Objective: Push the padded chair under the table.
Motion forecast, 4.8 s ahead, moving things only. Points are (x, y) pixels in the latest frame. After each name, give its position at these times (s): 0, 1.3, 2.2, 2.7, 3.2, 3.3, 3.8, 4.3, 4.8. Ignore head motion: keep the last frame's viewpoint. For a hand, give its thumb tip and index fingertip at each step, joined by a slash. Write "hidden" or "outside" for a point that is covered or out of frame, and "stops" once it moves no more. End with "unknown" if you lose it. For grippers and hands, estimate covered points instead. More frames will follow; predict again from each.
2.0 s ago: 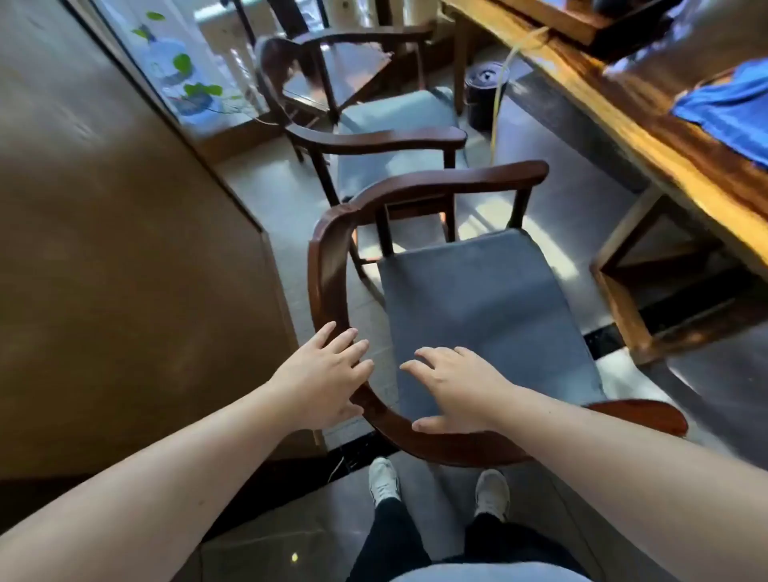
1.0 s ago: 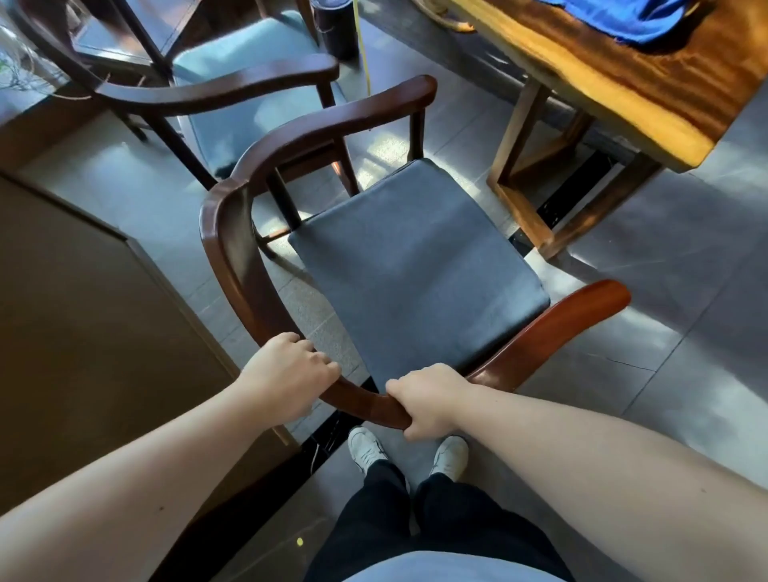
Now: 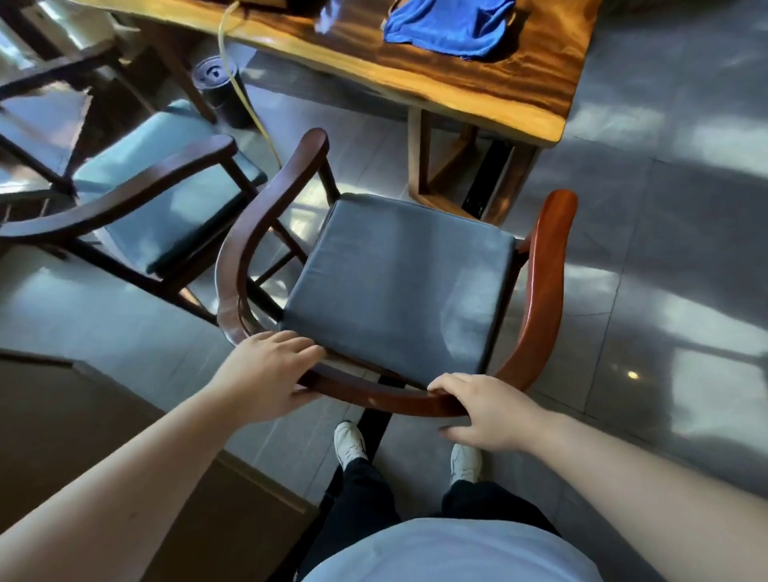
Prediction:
wooden armchair with blue padded seat: (396, 288) (386, 261) (385, 266) (405, 258) (415, 256) (415, 256) (420, 260) (418, 243) (427, 240)
left hand: (322, 395)/(325, 360) (253, 304)/(261, 291) (313, 345)/(306, 328) (381, 333)/(368, 320) (367, 324)/(361, 308) (338, 314)/(338, 296) (299, 289)/(307, 280) (277, 239)/(286, 234) (296, 231)/(300, 231)
right hand: (440, 431)/(428, 392) (345, 356)/(341, 328) (435, 376)/(429, 370) (498, 348)/(486, 342) (520, 335)/(503, 327) (496, 339)/(476, 321) (398, 320)/(394, 309) (360, 284)/(366, 277) (387, 275)/(387, 270)

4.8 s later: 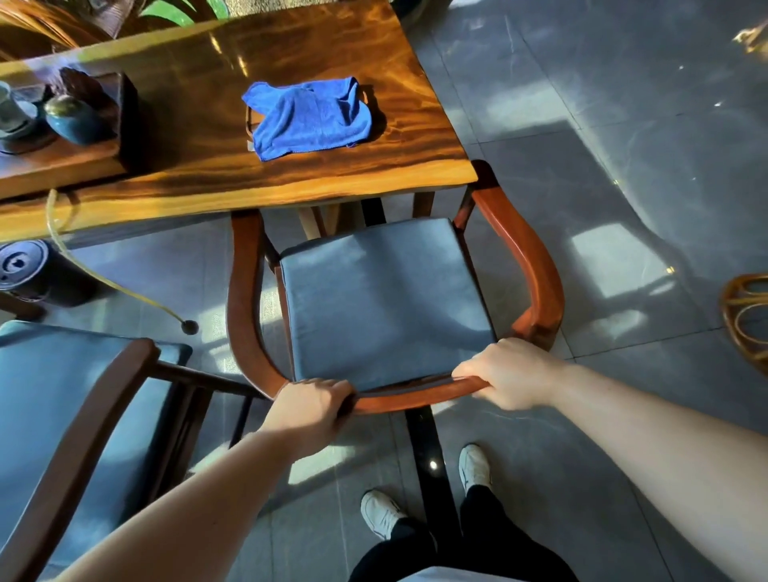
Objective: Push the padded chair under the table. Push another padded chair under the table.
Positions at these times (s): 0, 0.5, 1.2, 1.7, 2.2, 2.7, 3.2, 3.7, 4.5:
wooden armchair with blue padded seat: (384, 306) (106, 370) stops
wooden armchair with blue padded seat: (78, 438) (78, 438) (78, 438) (78, 438) (59, 442) (62, 439) (89, 408) (70, 410) outside
left hand: (348, 411)/(344, 405) (347, 425)/(335, 372) (198, 576)/(134, 540) outside outside (32, 580)/(8, 572) (110, 477)/(80, 475) (15, 499)/outside outside
right hand: (470, 391)/(462, 385) (442, 413)/(425, 372) (243, 463)/(182, 428) (115, 530)/(81, 494) (43, 538)/outside (82, 492)/(48, 492) (131, 402)/(109, 407) (85, 462)/(69, 443) outside

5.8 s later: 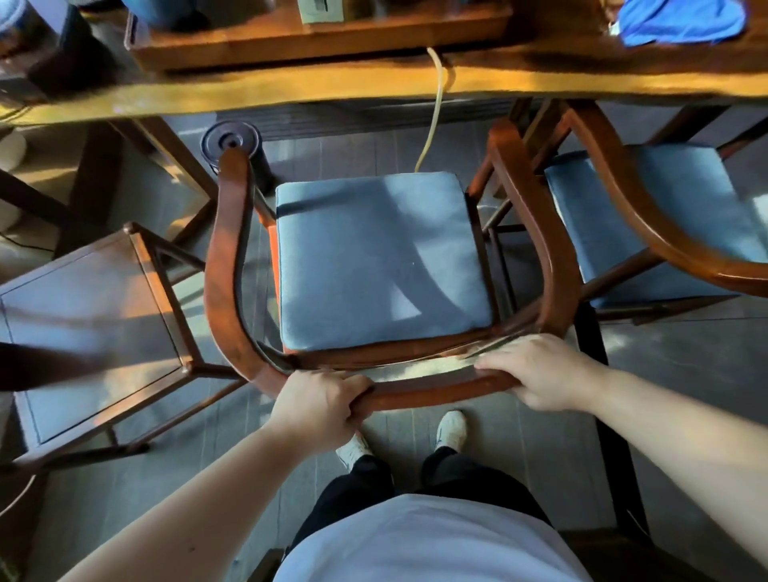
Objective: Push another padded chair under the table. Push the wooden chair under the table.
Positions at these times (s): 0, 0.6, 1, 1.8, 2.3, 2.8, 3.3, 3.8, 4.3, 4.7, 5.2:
wooden armchair with blue padded seat: (382, 264) (394, 246) (403, 233) (414, 235) (183, 247) stops
wooden chair with curved backrest: (84, 342) (84, 342) (84, 342) (84, 342) (84, 342) (84, 342) (84, 342) (84, 342) (84, 342) (84, 344) (108, 343)
left hand: (366, 402)/(360, 396) (390, 373)/(386, 358) (370, 341)/(369, 329) (403, 349)/(400, 326) (359, 370)/(332, 312) (87, 440)/(62, 395) outside outside outside outside outside
right hand: (510, 386)/(477, 371) (528, 348)/(492, 338) (495, 344)/(472, 319) (527, 336)/(506, 314) (418, 350)/(383, 287) (220, 375)/(183, 318) (45, 394)/outside outside outside outside outside

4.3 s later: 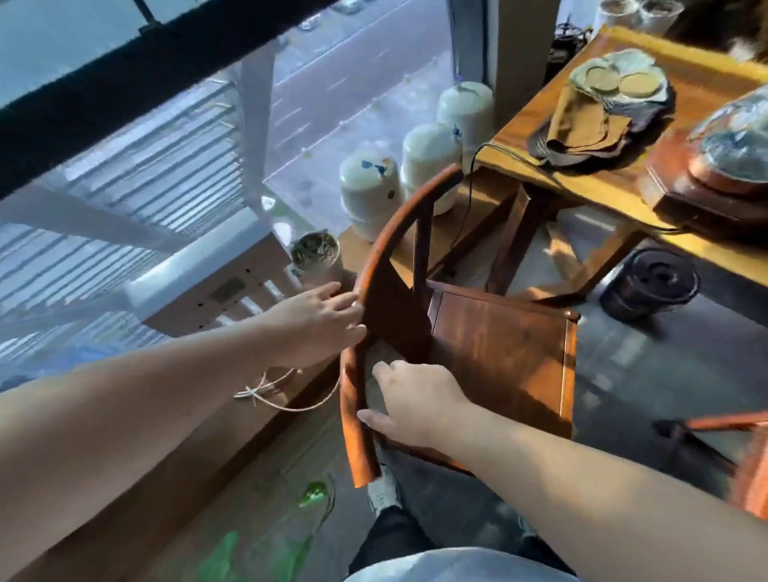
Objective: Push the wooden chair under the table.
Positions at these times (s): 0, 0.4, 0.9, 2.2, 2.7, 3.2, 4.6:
wooden chair with curved backrest: (474, 360) (466, 373) (487, 392) (521, 414) (558, 430) (562, 429) (588, 396)
left hand: (334, 332)/(352, 327) (354, 315)/(370, 318) (376, 377)/(389, 371) (418, 370)/(435, 363) (490, 450)/(512, 432) (470, 434)/(477, 425) (539, 413)/(540, 410)
right hand: (355, 404)/(380, 373) (332, 416)/(369, 380) (386, 488)/(406, 441) (455, 540)/(460, 518) outside outside outside

